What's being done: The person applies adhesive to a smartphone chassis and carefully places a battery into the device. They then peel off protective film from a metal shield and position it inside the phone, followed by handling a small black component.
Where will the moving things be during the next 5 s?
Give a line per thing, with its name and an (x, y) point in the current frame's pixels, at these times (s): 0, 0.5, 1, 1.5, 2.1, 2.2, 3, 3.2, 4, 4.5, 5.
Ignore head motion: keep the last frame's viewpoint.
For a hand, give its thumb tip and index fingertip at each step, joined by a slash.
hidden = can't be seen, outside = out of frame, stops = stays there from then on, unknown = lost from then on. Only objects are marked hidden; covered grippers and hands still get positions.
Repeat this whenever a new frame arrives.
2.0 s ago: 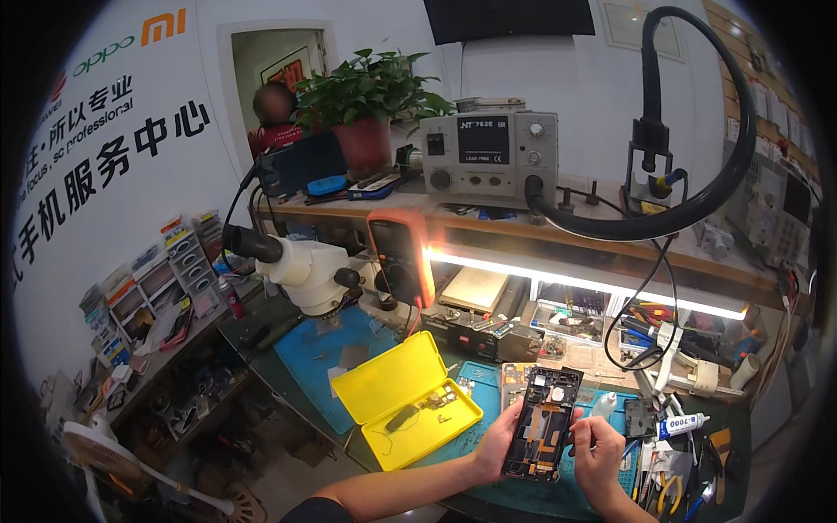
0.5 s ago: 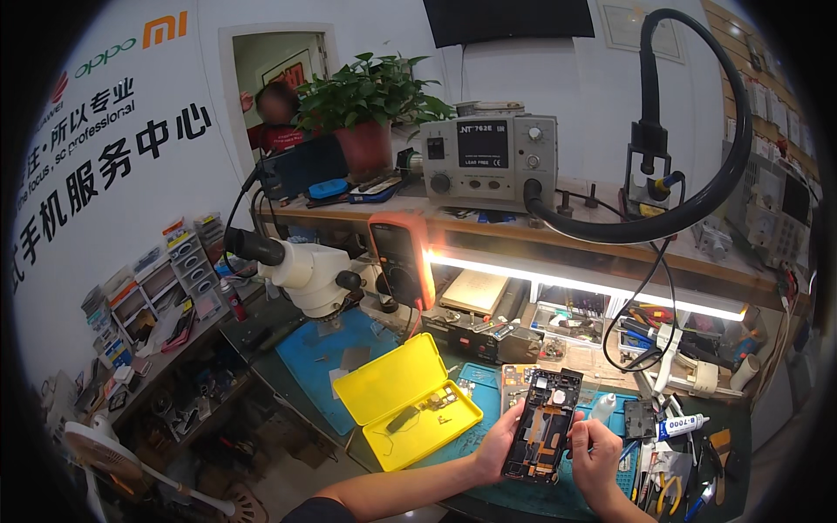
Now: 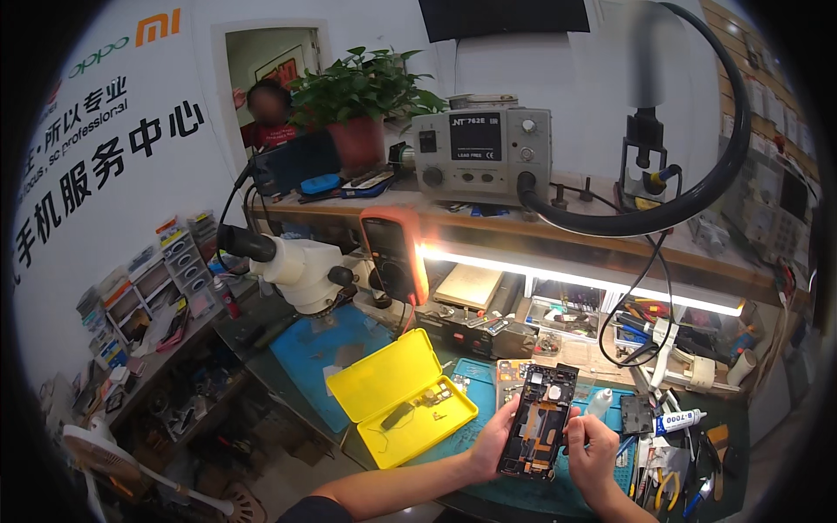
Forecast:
left hand: (523, 396)/(564, 398) (513, 396)/(557, 404) (510, 399)/(554, 410) (510, 398)/(554, 408) (515, 403)/(556, 410) (514, 404)/(557, 411) (510, 402)/(558, 411) (510, 402)/(558, 412) (502, 391)/(560, 407) (506, 396)/(556, 411) (509, 394)/(556, 409)
right hand: (574, 422)/(570, 436) (573, 420)/(581, 406) (564, 427)/(575, 409) (563, 427)/(573, 411) (565, 424)/(577, 405) (566, 424)/(578, 405) (562, 428)/(572, 411) (563, 428)/(574, 406) (554, 430)/(561, 413) (556, 433)/(567, 409) (560, 426)/(567, 405)

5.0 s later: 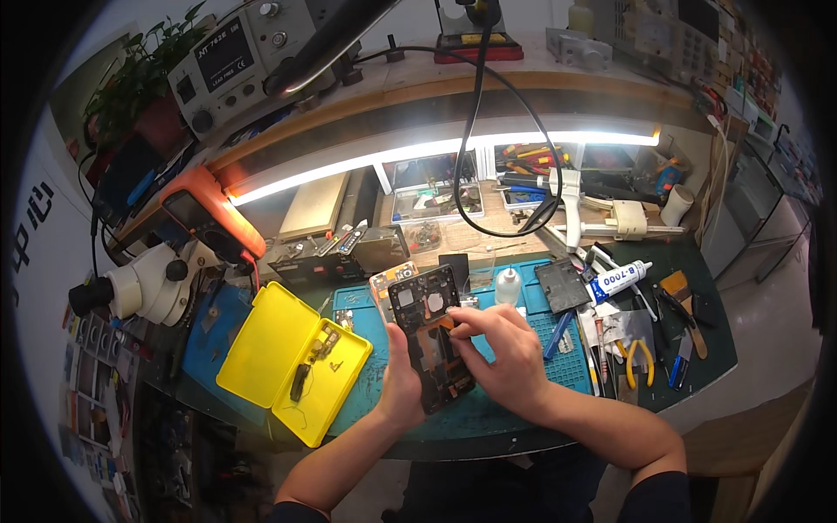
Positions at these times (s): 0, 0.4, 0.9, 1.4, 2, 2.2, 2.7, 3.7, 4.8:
black smartphone chassis with orange flex cables: (432, 337) (426, 338) (396, 319) (425, 330) (424, 331) (424, 331) (420, 331) (414, 328) (419, 322)
clear plastic protective film: hidden (436, 345) (411, 329) (442, 337) (438, 340) (435, 340) (432, 342) (425, 349) (433, 339)
left hand: (382, 322)/(455, 313) (372, 316)/(458, 311) (338, 303)/(415, 282) (376, 316)/(448, 307) (381, 317)/(451, 306) (381, 319)/(448, 305) (368, 315)/(445, 302) (366, 336)/(434, 300) (369, 303)/(450, 299)
right hand: (462, 336)/(455, 312) (455, 350)/(440, 329) (455, 360)/(449, 337) (461, 337)/(459, 308) (466, 338)/(465, 336) (461, 343)/(460, 338) (453, 349)/(456, 347) (443, 364)/(448, 364) (456, 345)/(452, 323)

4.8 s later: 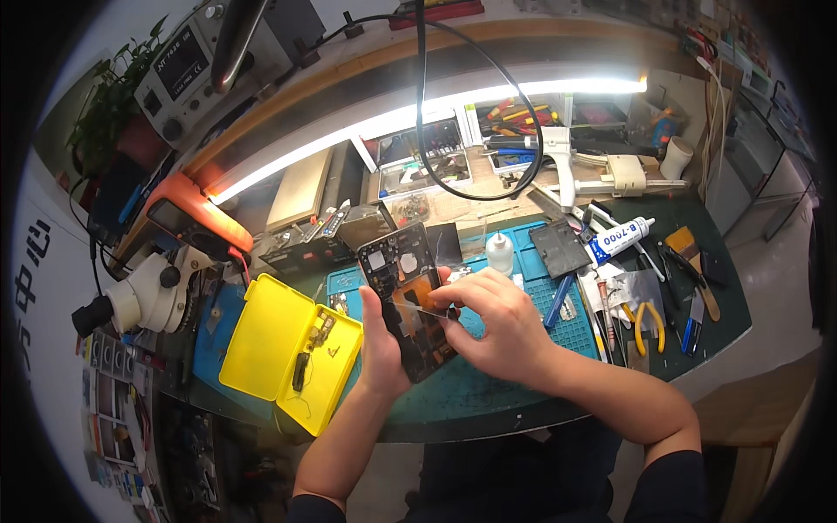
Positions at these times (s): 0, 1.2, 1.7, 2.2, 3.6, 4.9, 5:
black smartphone chassis with orange flex cables: (408, 299) (402, 298) (399, 300) (427, 309) (402, 300) stops
clear plastic protective film: (424, 315) (413, 326) (411, 327) (433, 329) (415, 351) (422, 327) (422, 328)
left hand: (355, 285)/(440, 272) (350, 295)/(417, 264) (338, 295)/(419, 264) (364, 298)/(438, 282) (342, 277)/(423, 262) (351, 277)/(433, 274) (352, 277)/(432, 275)
right hand: (450, 320)/(442, 297) (444, 342)/(431, 330) (442, 346)/(432, 328) (432, 334)/(438, 315) (438, 374)/(424, 366) (450, 321)/(441, 312) (451, 320)/(442, 316)

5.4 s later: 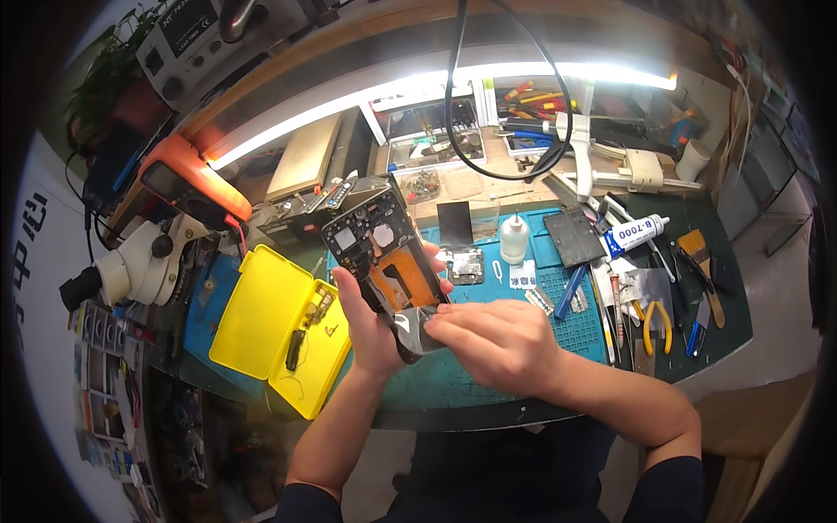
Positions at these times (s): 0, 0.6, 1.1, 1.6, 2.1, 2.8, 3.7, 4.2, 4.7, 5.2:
black smartphone chassis with orange flex cables: (391, 269) (380, 295) (360, 269) (354, 276) (359, 267) (346, 269) (333, 275) (325, 286) (321, 284) (323, 276)
clear plastic protective film: (416, 328) (411, 339) (405, 330) (403, 343) (399, 345) (398, 347) (392, 354) (395, 354) (393, 358) (388, 358)
left hand: (324, 267)/(421, 244) (313, 348)/(389, 247) (286, 285)/(383, 232) (281, 311)/(366, 236) (289, 277)/(382, 235) (273, 293)/(362, 230) (267, 315)/(337, 230) (274, 343)/(317, 236) (256, 331)/(308, 236) (253, 308)/(310, 229)
right hand: (455, 336)/(443, 325) (453, 362)/(435, 342) (452, 363)/(436, 343) (447, 374)/(431, 355) (446, 375)/(432, 356) (444, 379)/(434, 360) (444, 385)/(431, 368) stops

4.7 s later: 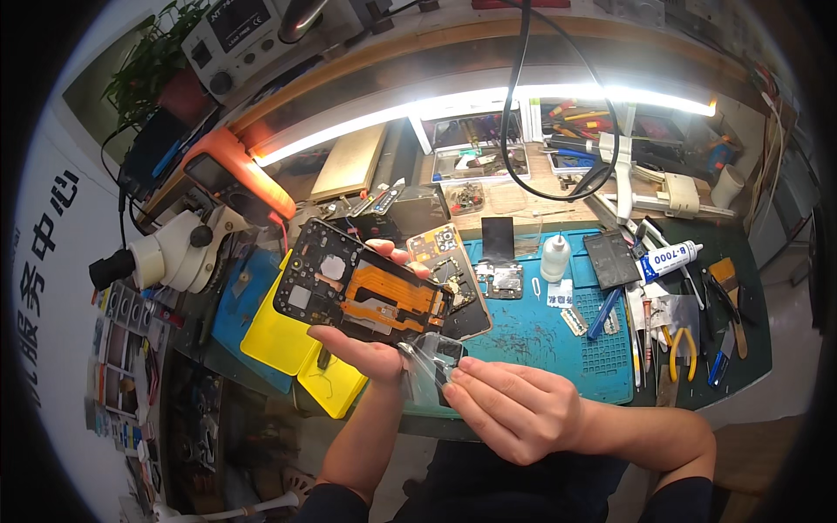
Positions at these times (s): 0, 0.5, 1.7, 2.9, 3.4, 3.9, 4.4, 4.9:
black smartphone chassis with orange flex cables: (364, 288) (367, 281) (365, 276) (519, 359) (517, 344) (521, 338) stops
clear plastic protective film: (433, 366) (430, 366) (482, 416) (671, 259) (677, 253) stops
left hand: (295, 328)/(354, 239) (293, 305)/(356, 233) (292, 292)/(359, 226) (490, 292)/(554, 321) (469, 289)/(543, 299) (473, 284)/(551, 307) (482, 291)/(548, 315) (473, 293)/(540, 317)
right hand: (475, 400)/(464, 384) (477, 398)/(467, 381) (530, 411)/(520, 398) (682, 241)/(684, 241) (588, 355)/(585, 356) (507, 406)/(485, 392) (489, 382)/(472, 365) (506, 360)/(502, 338)

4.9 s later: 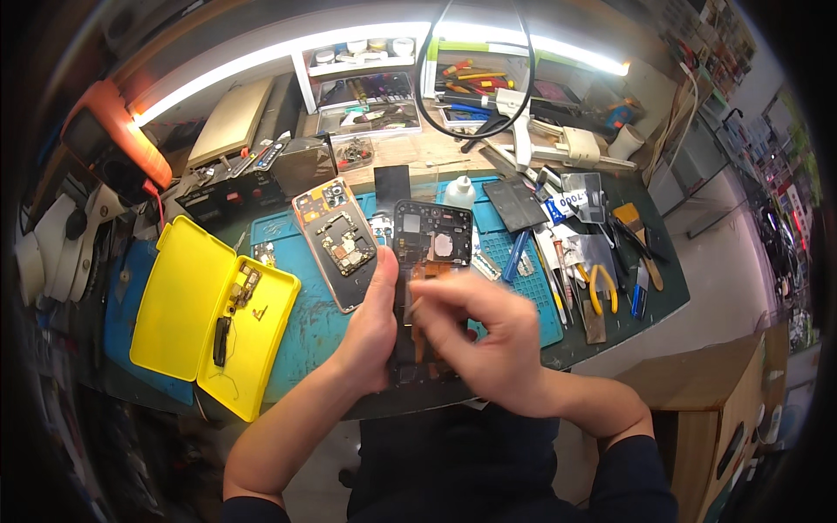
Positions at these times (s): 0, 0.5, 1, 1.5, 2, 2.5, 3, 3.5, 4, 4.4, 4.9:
black smartphone chassis with orange flex cables: (429, 288) (409, 285) (401, 283) (396, 267) (409, 274) (399, 271) (395, 266) (401, 269) (407, 273) (403, 271) (400, 269)
small black strip component: (413, 305) (518, 173) (507, 191) (477, 219) (445, 257) (443, 266) (441, 268) (442, 249) (442, 249) (460, 222) (474, 218)
left hand: (376, 247)/(450, 266) (342, 241)/(442, 240) (336, 246)/(428, 237) (354, 249)/(408, 223) (414, 296)/(406, 261) (414, 304)/(403, 264) (415, 299)/(398, 263) (414, 317)/(395, 261) (445, 340)/(396, 259) (424, 331)/(403, 264) (416, 315)/(393, 261)
right hand: (429, 313)/(421, 287) (514, 182)/(510, 156) (503, 204)/(510, 192) (484, 227)/(485, 210) (451, 269)/(443, 274) (447, 279)/(442, 280) (446, 285)/(444, 281) (452, 258)/(445, 253) (453, 256)/(447, 251) (469, 236)/(460, 219) (481, 225)/(471, 210)

